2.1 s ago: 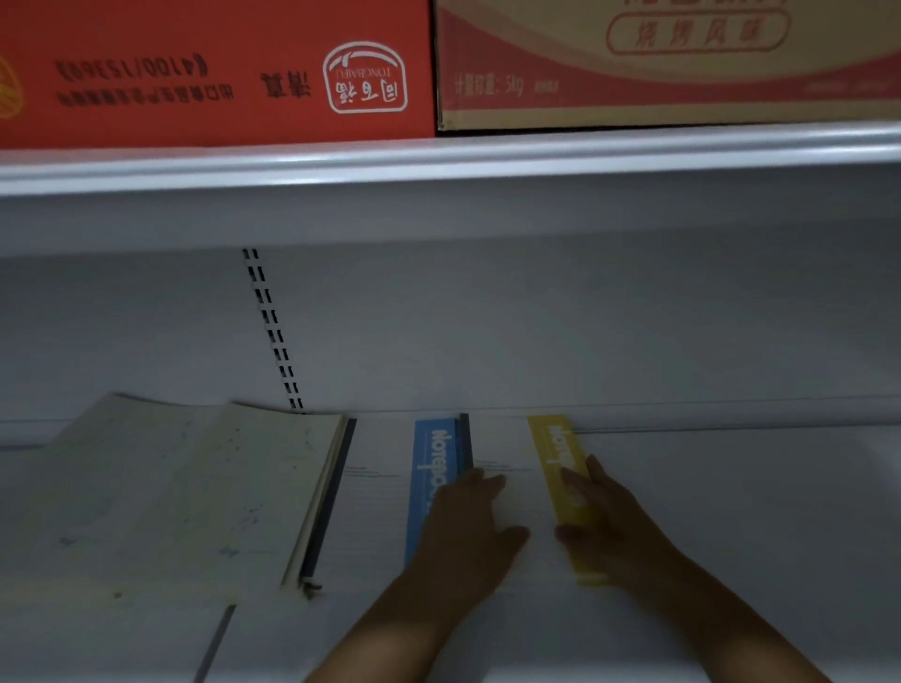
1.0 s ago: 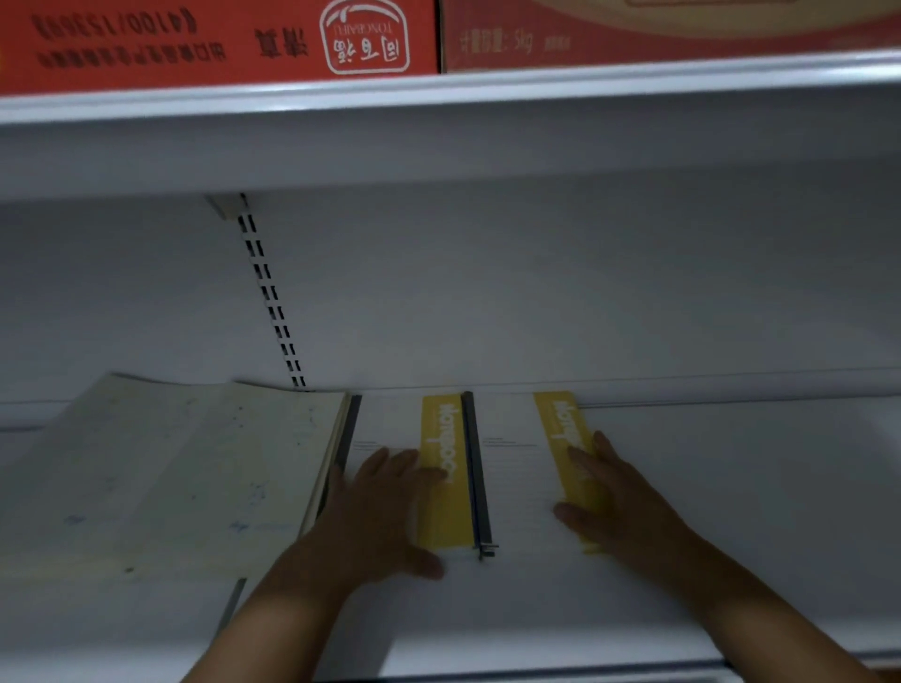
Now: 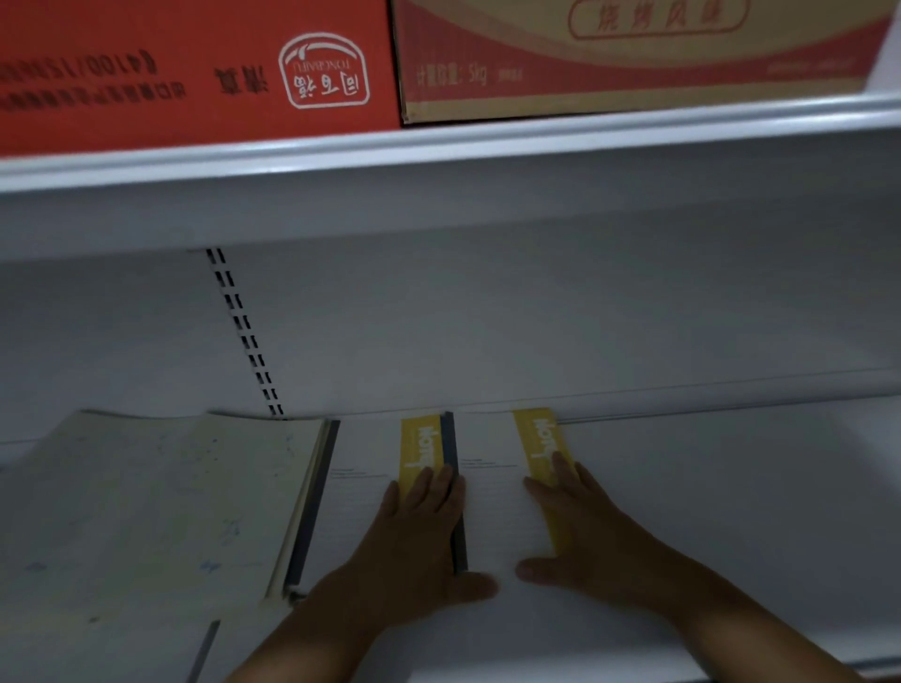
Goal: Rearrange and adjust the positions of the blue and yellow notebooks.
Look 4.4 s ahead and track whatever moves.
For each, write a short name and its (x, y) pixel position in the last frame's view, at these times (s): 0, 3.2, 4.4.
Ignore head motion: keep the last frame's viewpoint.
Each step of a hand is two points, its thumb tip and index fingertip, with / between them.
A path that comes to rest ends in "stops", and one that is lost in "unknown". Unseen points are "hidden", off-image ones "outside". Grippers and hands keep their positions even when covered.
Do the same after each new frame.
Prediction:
stack of cream patterned notebooks: (73, 507) (74, 517) (48, 527)
stack of cream patterned notebooks: (222, 507) (255, 502) (222, 511)
left hand: (504, 588)/(465, 466) (70, 475)/(85, 493) (194, 621)/(226, 490)
right hand: (523, 572)/(523, 466) (524, 471)/(535, 476) (191, 624)/(277, 493)

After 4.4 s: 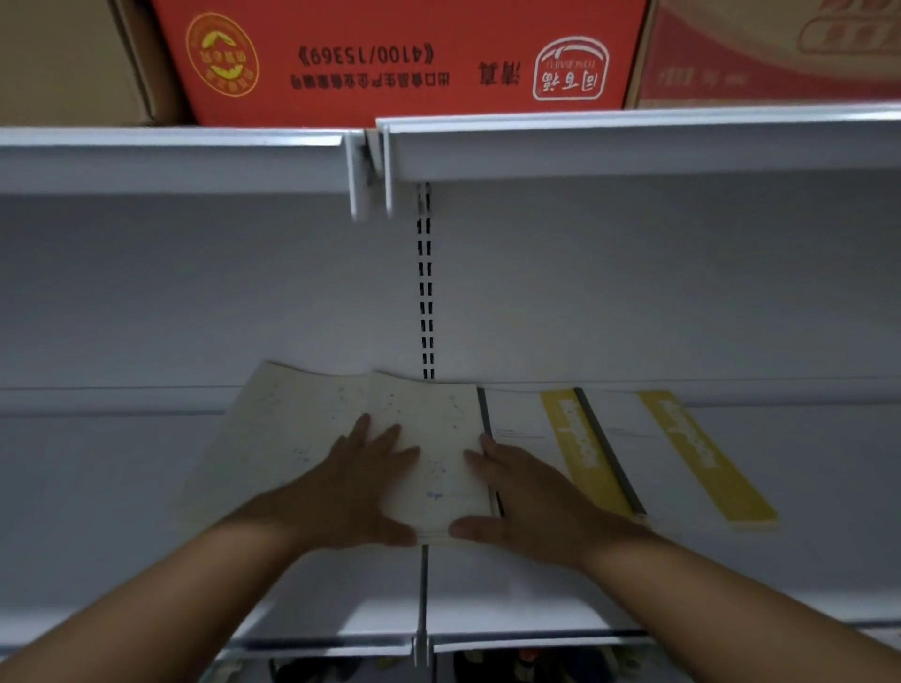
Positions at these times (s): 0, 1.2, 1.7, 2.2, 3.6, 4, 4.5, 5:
left hand: (422, 539)/(418, 435) (456, 523)/(462, 455) (454, 524)/(463, 456) (456, 521)/(463, 453) (452, 611)/(443, 589) (451, 610)/(441, 587) (450, 613)/(443, 590) (458, 628)/(447, 612)
right hand: (457, 530)/(465, 440) (495, 530)/(518, 452) (521, 542)/(505, 453) (537, 549)/(537, 457) (731, 506)/(738, 477) (713, 479)/(705, 438) (645, 508)/(630, 452) (628, 508)/(628, 453)

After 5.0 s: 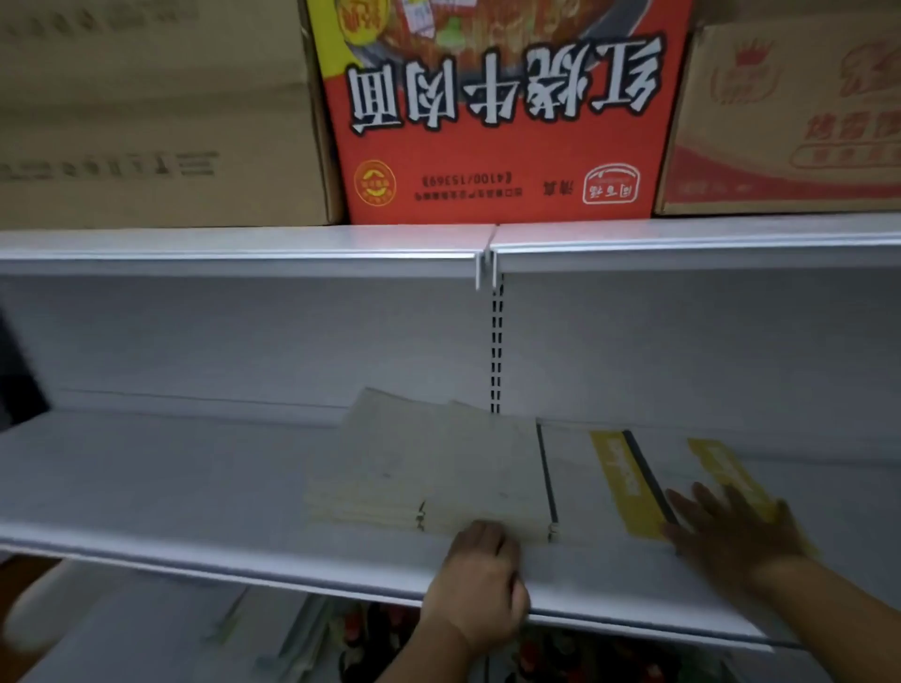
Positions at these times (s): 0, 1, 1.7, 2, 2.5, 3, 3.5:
stack of cream patterned notebooks: (383, 458) (383, 458) (378, 454) (377, 454) (381, 451) (341, 456) (330, 457)
left hand: (513, 601)/(504, 588) (302, 505)/(291, 474) (325, 486)/(318, 463) (337, 488)/(332, 474) (358, 424)/(371, 451) (311, 447)/(324, 459) (287, 412)/(304, 431)
right hand: (666, 529)/(669, 485) (502, 588)/(508, 553) (400, 528)/(411, 506) (389, 536)/(409, 512) (368, 564)/(398, 544) (346, 504)/(344, 470) (364, 445)/(355, 446)

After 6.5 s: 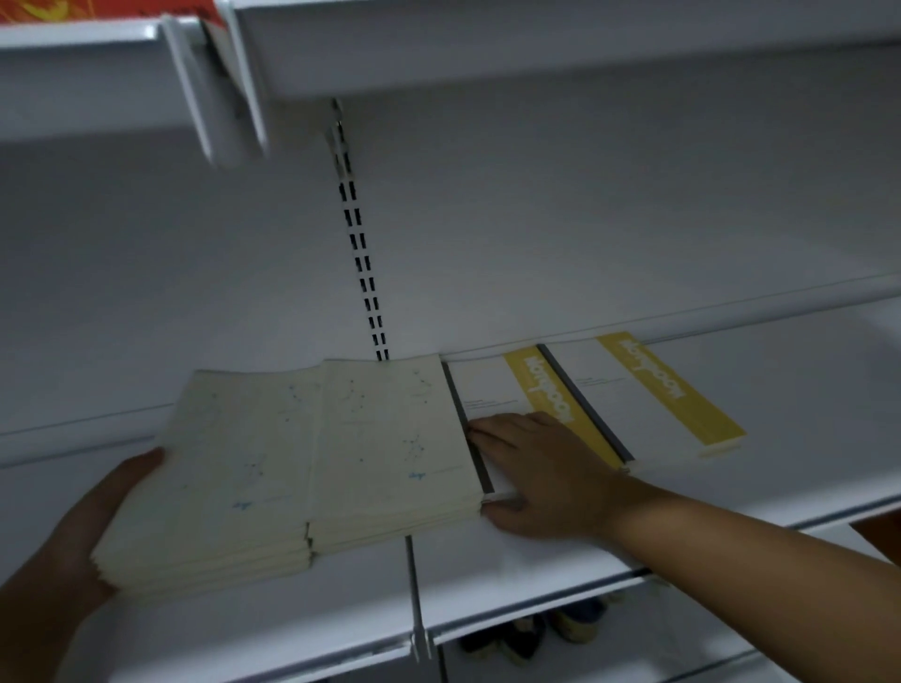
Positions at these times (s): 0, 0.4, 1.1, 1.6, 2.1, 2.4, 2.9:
stack of cream patterned notebooks: (391, 444) (391, 444) (391, 444) (387, 443) (342, 450) (371, 443) (380, 441)
right hand: (477, 504)/(465, 435) (488, 506)/(470, 436) (445, 427)/(429, 411) (431, 437)/(419, 417) (373, 444)/(365, 435) (294, 566)/(343, 595) (309, 553)/(345, 594)

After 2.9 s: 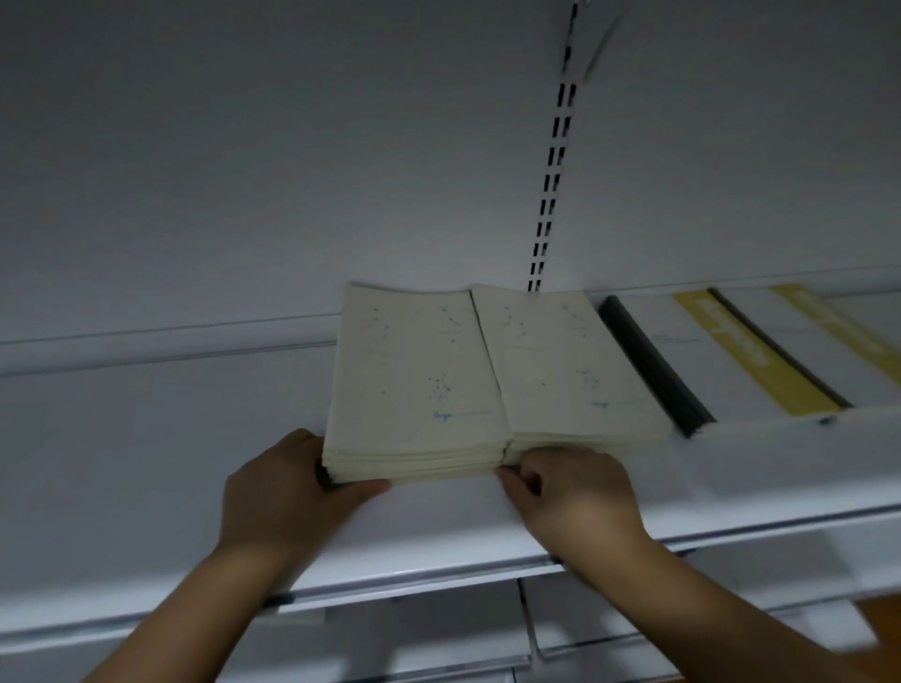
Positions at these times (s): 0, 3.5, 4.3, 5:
white notebook with yellow stripe: (718, 355) (718, 355) (671, 360) (667, 355)
white notebook with yellow stripe: (819, 345) hidden (722, 368) (705, 368)
stack of cream patterned notebooks: (414, 380) (574, 331) stops
stack of cream patterned notebooks: (563, 369) (494, 372) stops

